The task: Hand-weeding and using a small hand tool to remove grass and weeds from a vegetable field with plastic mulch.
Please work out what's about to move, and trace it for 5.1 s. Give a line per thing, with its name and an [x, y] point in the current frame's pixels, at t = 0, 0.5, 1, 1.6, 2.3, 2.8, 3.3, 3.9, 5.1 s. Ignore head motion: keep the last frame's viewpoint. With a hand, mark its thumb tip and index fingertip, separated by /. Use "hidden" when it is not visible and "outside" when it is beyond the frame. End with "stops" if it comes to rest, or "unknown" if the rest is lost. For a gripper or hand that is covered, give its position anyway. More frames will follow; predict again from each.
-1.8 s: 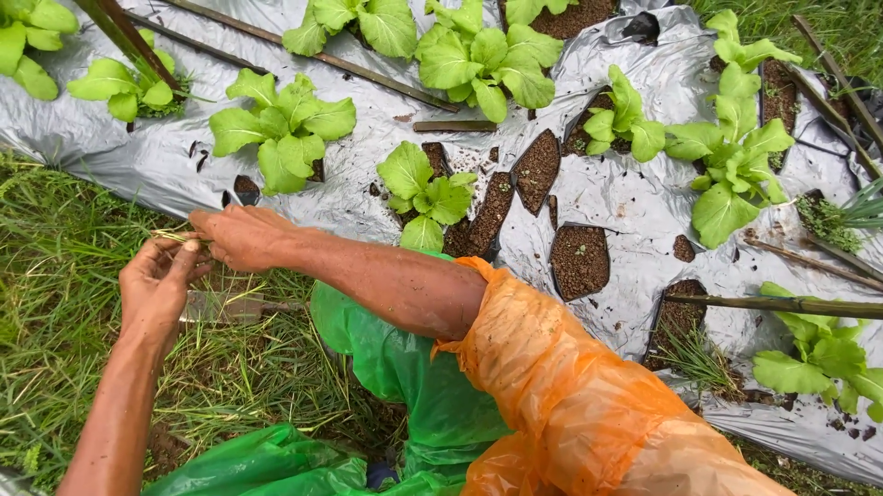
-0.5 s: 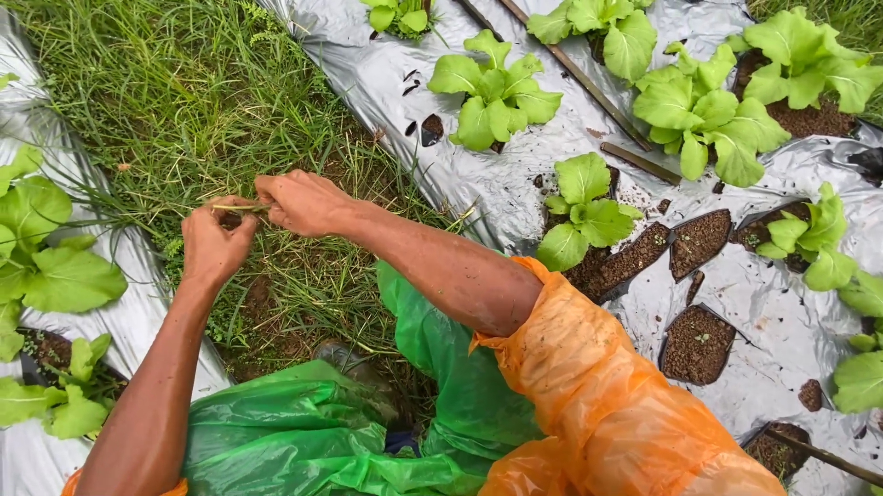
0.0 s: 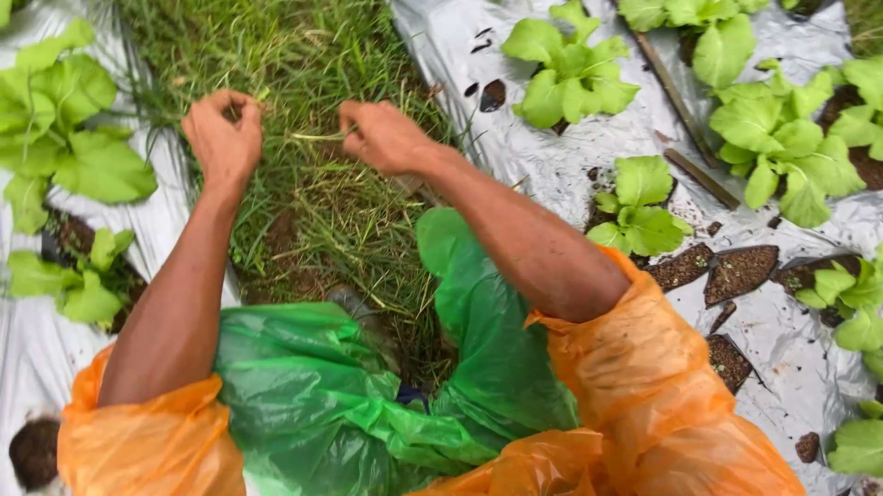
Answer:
broad-bladed weeding knife: [415, 186] [415, 186] [415, 186] [415, 186] [391, 162] [373, 139] [359, 151] [338, 157] [337, 166]
left hand: [246, 109]/[258, 106] [236, 137]/[245, 136] [200, 209]/[200, 193] [354, 231]/[341, 201] unknown
right hand: [354, 138]/[346, 142] [413, 128]/[409, 115] [411, 141]/[408, 133] [443, 230]/[458, 202] [421, 228]/[432, 216] [388, 180]/[398, 164] [389, 194]/[394, 182] [373, 193]/[372, 182] [379, 212]/[379, 196]

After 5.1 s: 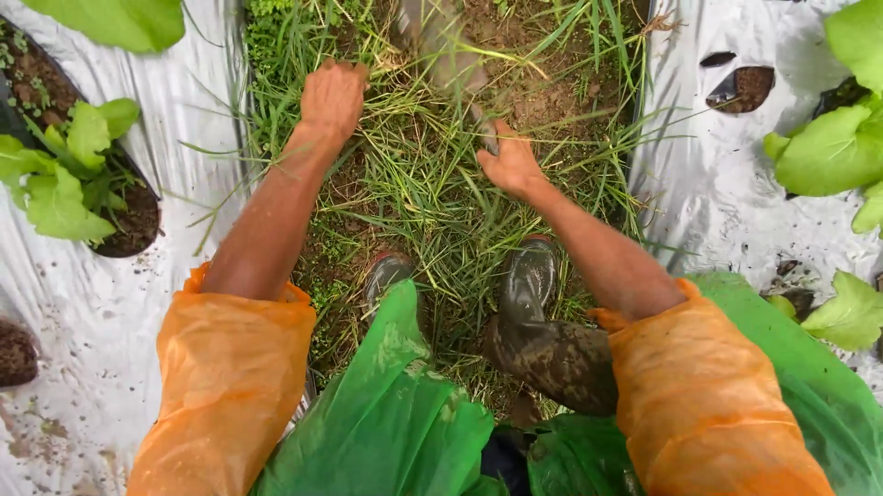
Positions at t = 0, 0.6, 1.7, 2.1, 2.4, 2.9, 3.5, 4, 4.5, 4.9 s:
broad-bladed weeding knife: [457, 69] [434, 91] [374, 71] [388, 67] [388, 81] [406, 58] [460, 70] [478, 110] stops
bunch of grassy weeds with muddy roots: hidden hidden hidden hidden [299, 68] [306, 93] [341, 98] [519, 68] [685, 217] [732, 116]
left hand: [351, 78]/[349, 82] [374, 120]/[362, 82] [292, 66]/[288, 86] [337, 109]/[344, 121] [305, 109]/[300, 75] [298, 127]/[311, 125] [343, 137]/[341, 136] [512, 75]/[481, 124] [593, 242]/[575, 291] [513, 107]/outside
right hand: [480, 156]/[487, 127] [470, 176]/[463, 129] [404, 150]/[418, 117] [416, 147]/[419, 120] [430, 168]/[435, 140] [428, 151]/[425, 139] [467, 161]/[490, 133] [480, 157]/[550, 9] [759, 294]/[781, 255] [762, 216]/[808, 213]

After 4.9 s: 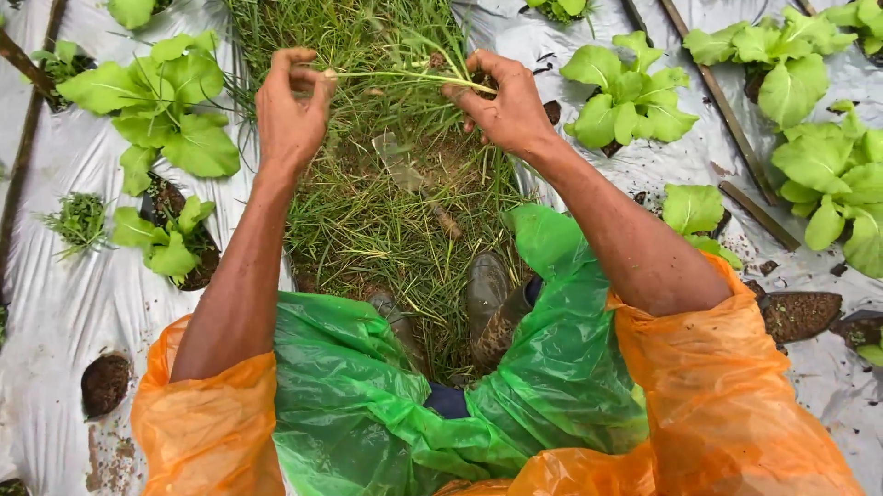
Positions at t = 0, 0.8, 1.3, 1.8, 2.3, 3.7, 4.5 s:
bunch of grassy weeds with muddy roots: [421, 69] [461, 76] [457, 72] [475, 86] [525, 88] [404, 107] [403, 98]
left hand: [334, 79]/[321, 60] [443, 90]/[443, 73] [456, 89]/[455, 61] [481, 102]/[479, 84] [538, 93]/[532, 83] [375, 108]/[401, 91] [406, 97]/[402, 91]
right hand: [444, 91]/[459, 84] [482, 100]/[502, 82] [476, 78]/[487, 56] [492, 92]/[490, 59] [534, 94]/[533, 73] [441, 114]/[438, 114] [419, 118]/[428, 108]

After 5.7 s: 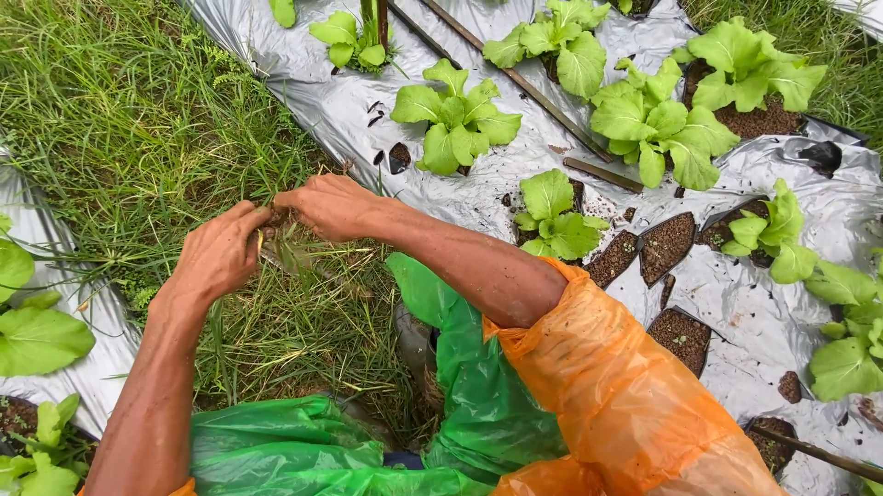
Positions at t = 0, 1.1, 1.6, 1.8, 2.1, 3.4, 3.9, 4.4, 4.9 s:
bunch of grassy weeds with muddy roots: [270, 223] [255, 218] [257, 225] [260, 224] [260, 224] [254, 230] [256, 227] [261, 214] [256, 206]
left hand: [262, 225]/[271, 221] [255, 225]/[249, 212] [249, 231]/[253, 212] [251, 232]/[254, 213] [252, 232]/[255, 212] [240, 240]/[239, 218] [245, 239]/[245, 214] [264, 228]/[259, 209] [260, 211]/[260, 208]
right hand: [307, 210]/[272, 200] [278, 217]/[254, 202] [292, 215]/[257, 200] [287, 218]/[261, 205] [287, 216]/[259, 203] [304, 225]/[289, 228] [311, 231]/[286, 221] [284, 230]/[264, 192] [276, 216]/[253, 188]

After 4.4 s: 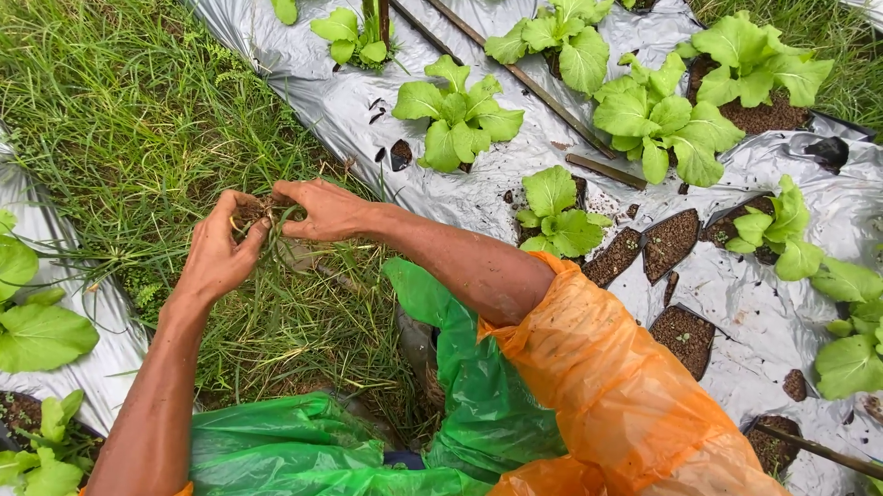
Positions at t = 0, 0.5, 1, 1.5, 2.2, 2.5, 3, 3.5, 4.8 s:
bunch of grassy weeds with muddy roots: [262, 211] [256, 203] [254, 209] [250, 204] [276, 215] [299, 182] [319, 186] [307, 203] [304, 166]
left hand: [265, 224]/[260, 205] [261, 207]/[261, 204] [255, 217]/[247, 203] [259, 226]/[256, 202] [268, 217]/[271, 214] [299, 190]/[300, 193] [326, 195]/[327, 189] [289, 212]/[306, 202] [304, 167]/[297, 181]
right hand: [285, 227]/[265, 189] [277, 213]/[254, 185] [293, 213]/[256, 194] [297, 211]/[252, 185] [298, 217]/[301, 217] [328, 190]/[319, 184] [336, 188]/[328, 184] [350, 200]/[323, 197] [302, 196]/[311, 164]

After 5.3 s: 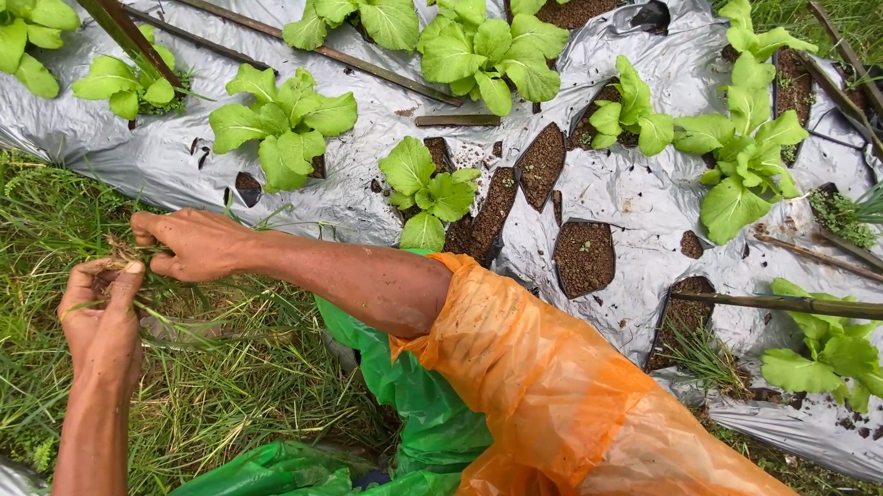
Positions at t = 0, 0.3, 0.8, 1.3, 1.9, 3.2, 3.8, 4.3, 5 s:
bunch of grassy weeds with muddy roots: [130, 254] [121, 258] [61, 328] [30, 360] [61, 270] [232, 213] [204, 231] [210, 237] [209, 240]
left hand: [140, 266]/[124, 265] [129, 268]/[118, 271] [75, 352]/[57, 340] [48, 372]/[30, 371] [79, 284]/[72, 278] [224, 233]/[219, 217] [211, 251]/[203, 256] [201, 269]/[194, 266] [212, 258]/[207, 265]
right hand: [160, 262]/[149, 246] [151, 278]/[144, 253] [82, 330]/[82, 310] [69, 354]/[46, 340] [79, 283]/[77, 250] [234, 229]/[249, 209] [221, 254]/[215, 229] [237, 258]/[219, 227] [227, 271]/[220, 244]

